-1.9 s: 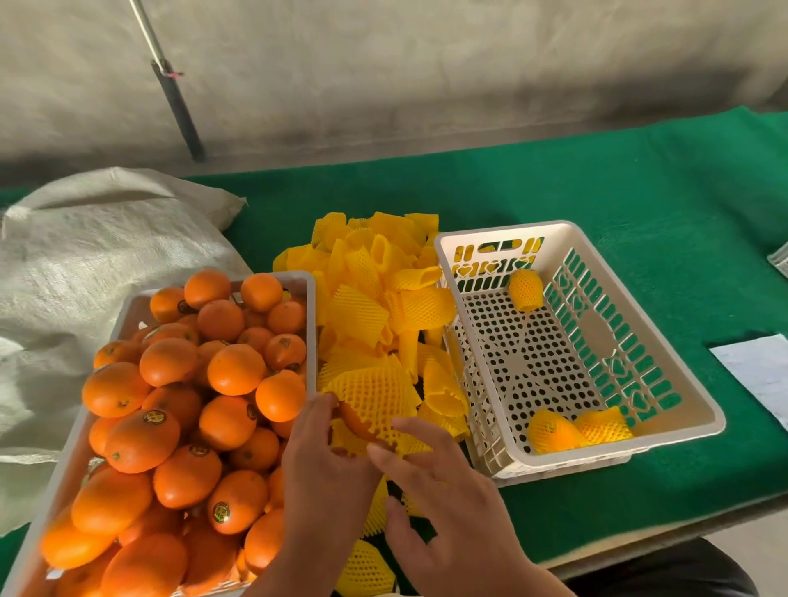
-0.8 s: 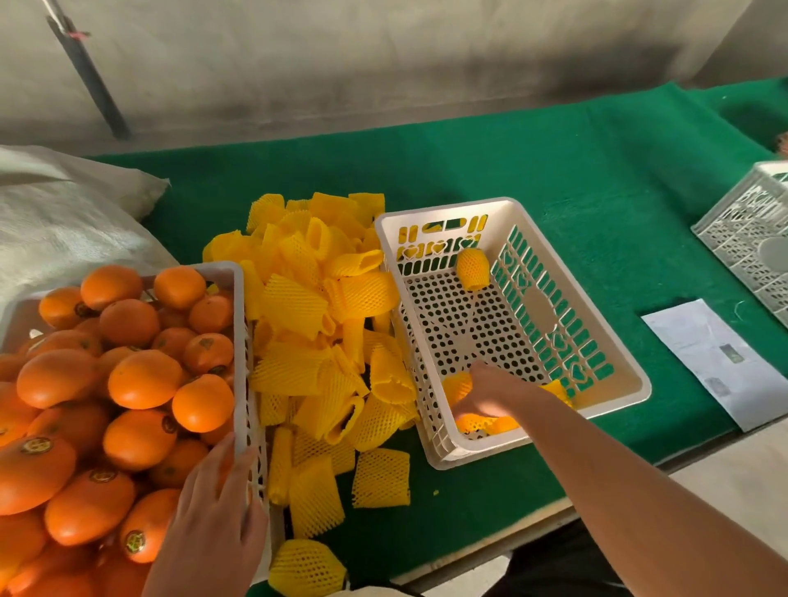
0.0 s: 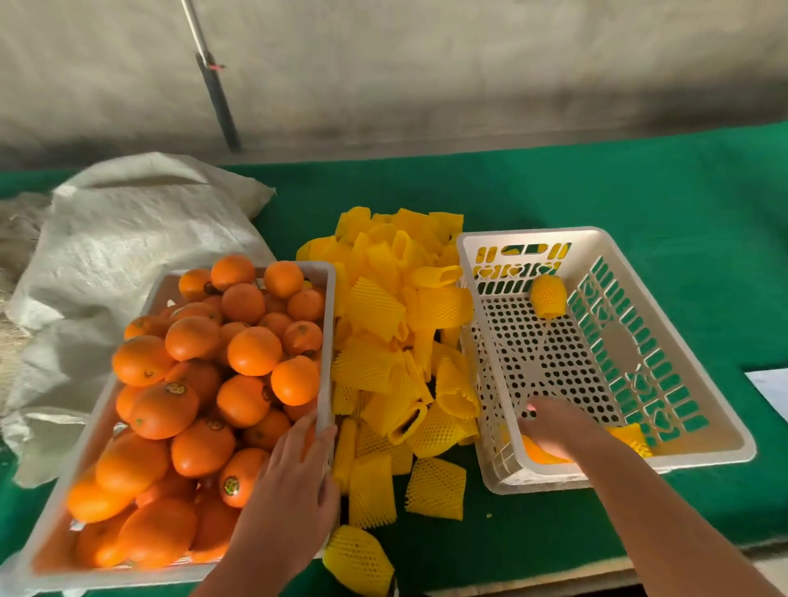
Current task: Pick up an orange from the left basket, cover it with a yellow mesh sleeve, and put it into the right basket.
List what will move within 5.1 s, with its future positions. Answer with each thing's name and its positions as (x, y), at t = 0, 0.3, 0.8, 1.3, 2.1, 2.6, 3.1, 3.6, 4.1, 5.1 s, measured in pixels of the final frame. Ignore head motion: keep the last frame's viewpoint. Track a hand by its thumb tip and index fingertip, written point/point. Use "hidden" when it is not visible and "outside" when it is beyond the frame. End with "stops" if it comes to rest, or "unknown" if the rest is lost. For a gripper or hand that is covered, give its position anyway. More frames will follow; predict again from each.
orange: (295, 380) (295, 380) (295, 380) (300, 381) (367, 435) (367, 437) (368, 447) (416, 517) (372, 439) (379, 411)
yellow mesh sleeve: (456, 388) (456, 388) (456, 388) (456, 388) (456, 388) (456, 388) (423, 435) (415, 433) (426, 442) (390, 396)
left hand: (334, 475)/(334, 424) (333, 468)/(330, 418) (291, 413)/(310, 359) (324, 399)/(295, 350) (388, 457)/(361, 402) (389, 459)/(363, 402) (393, 471)/(368, 410) (433, 491)/(416, 466) (366, 426)/(366, 411) (391, 427)/(362, 380)
right hand: (513, 417)/(526, 409) (482, 449)/(496, 435) (489, 442)/(512, 430) (485, 433)/(511, 422) (461, 420)/(466, 399) (473, 434)/(476, 411) (427, 421)/(433, 428) (405, 493)/(406, 436) (431, 467)/(422, 405) (399, 484)/(377, 443)

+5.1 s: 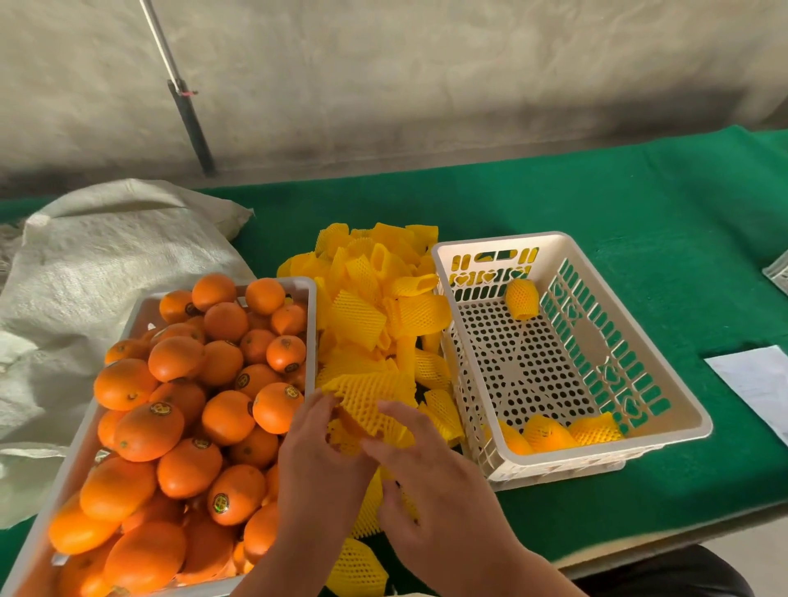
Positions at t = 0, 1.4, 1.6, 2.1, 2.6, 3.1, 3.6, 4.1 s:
orange: (363, 414) (583, 400) (579, 403) (567, 393) (577, 397) stops
yellow mesh sleeve: (373, 399) (575, 389) (571, 394) (563, 388) (573, 393) stops
orange: (278, 407) (278, 407) (278, 407) (278, 407) (278, 407) (279, 407) (285, 396) (356, 433)
left hand: (376, 429)/(346, 386) (324, 490)/(308, 452) (326, 490)/(307, 450) (311, 512)/(311, 455) (323, 483)/(311, 437) (285, 438)/(265, 387) (307, 419)/(270, 379) (376, 457)/(346, 402)
right hand: (385, 481)/(362, 443) (577, 404)/(594, 391) (577, 406)/(589, 397) (567, 384)/(583, 373) (470, 419)/(489, 425) (484, 425)/(489, 431) (473, 423)/(492, 427) (442, 436)/(448, 404)

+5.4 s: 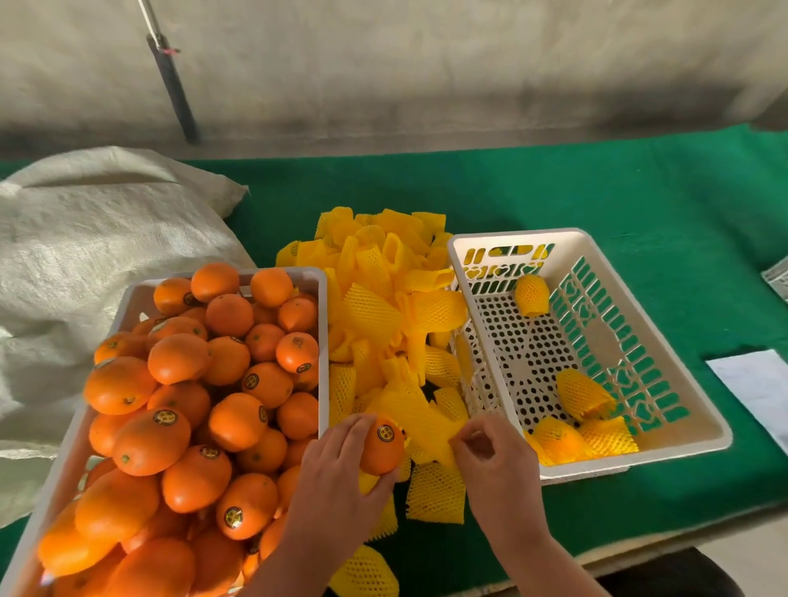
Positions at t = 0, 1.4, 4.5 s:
orange: (378, 446) (411, 471) hidden
yellow mesh sleeve: (416, 425) (436, 461) hidden
left hand: (404, 479)/(375, 415) (462, 510)/(400, 456) unknown
right hand: (453, 440)/(454, 439) (428, 519)/(446, 452) unknown

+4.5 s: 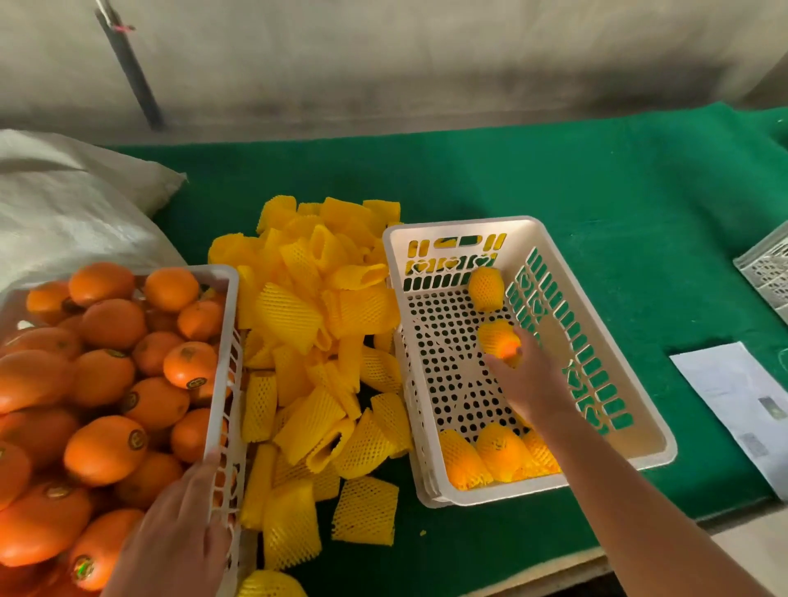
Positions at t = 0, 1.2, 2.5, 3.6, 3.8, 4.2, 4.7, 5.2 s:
orange: hidden outside outside (355, 522) (363, 514) (374, 555) (350, 552) (475, 458)
yellow mesh sleeve: (309, 423) (309, 423) (320, 442) (363, 496) (365, 452) (371, 463) (342, 482) (463, 434)

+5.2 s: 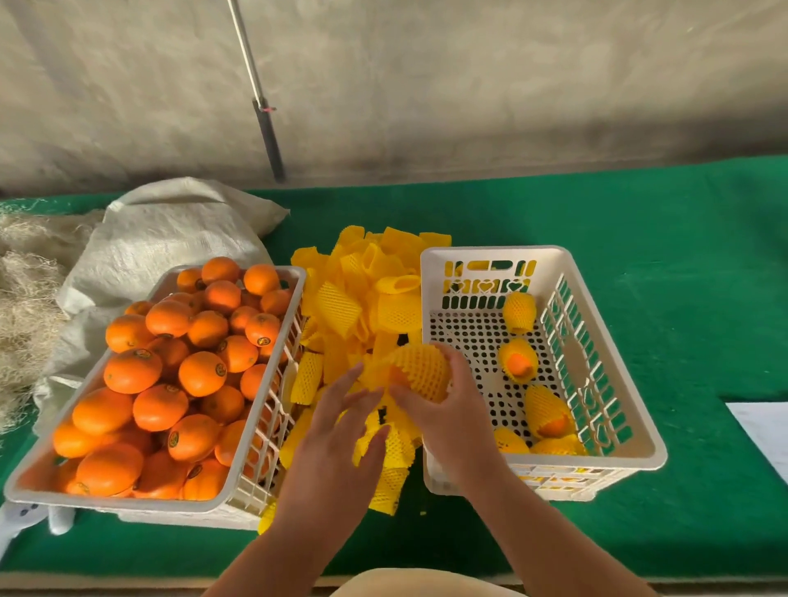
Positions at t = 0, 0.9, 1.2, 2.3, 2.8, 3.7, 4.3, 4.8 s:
orange: (416, 373) (547, 373) (551, 377) stops
yellow mesh sleeve: (422, 370) (541, 370) (549, 371) (550, 379) stops
orange: (193, 438) (193, 438) (193, 438) (191, 435) (188, 439) (223, 445) (353, 492) (358, 447)
yellow mesh sleeve: hidden (350, 419) (350, 419) (350, 419) (350, 419) (340, 405) (384, 419) (393, 420)
left hand: (388, 432)/(384, 387) (247, 454)/(229, 456) (246, 451)/(230, 455) (178, 459)/(200, 420) (211, 434)/(183, 426) (252, 441)/(204, 433) (372, 504)/(365, 444) (370, 431)/(360, 423)
right hand: (390, 380)/(427, 342) (544, 383)/(548, 344) (514, 395)/(528, 363) (466, 469)/(438, 417) (417, 414)/(430, 397) (348, 432)/(337, 406) (382, 400)/(381, 391) (385, 424)/(381, 408)

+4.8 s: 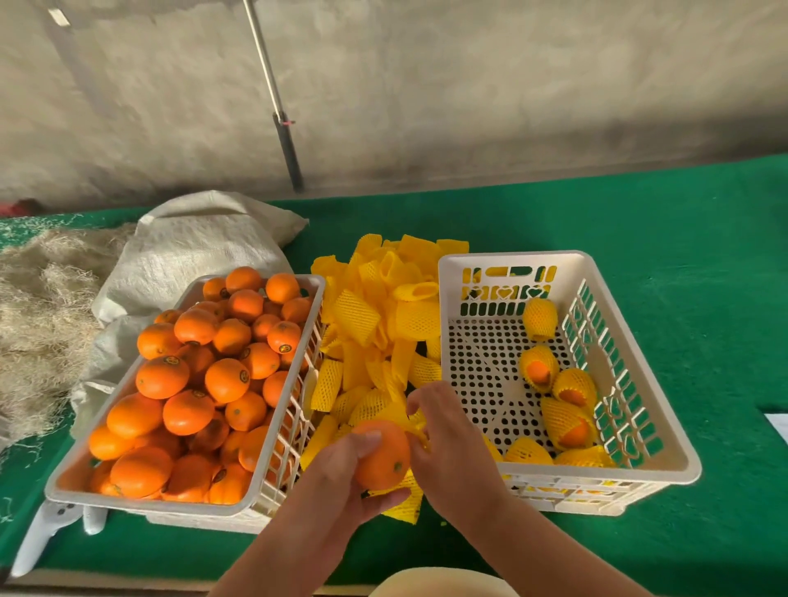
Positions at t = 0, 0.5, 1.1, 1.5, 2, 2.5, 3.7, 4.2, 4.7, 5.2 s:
orange: (378, 454) (351, 379) (387, 400) (397, 399) (370, 385) (401, 389) (518, 321) (508, 319) (500, 317) (500, 317)
yellow mesh sleeve: (412, 427) (394, 424) (407, 385) (409, 370) (385, 367) (409, 387) (515, 324) (507, 320) (500, 316) (500, 316)
left hand: (390, 438)/(380, 430) (343, 353)/(339, 363) (418, 392)/(383, 375) (415, 411)/(387, 367) (391, 387)/(354, 362) (410, 408)/(375, 376) (273, 468)/(257, 441) unknown
right hand: (405, 431)/(401, 416) (396, 452)/(374, 426) (406, 411)/(408, 368) (400, 416)/(412, 361) (385, 425)/(371, 377) (376, 410)/(425, 334) (516, 301)/(516, 299) unknown

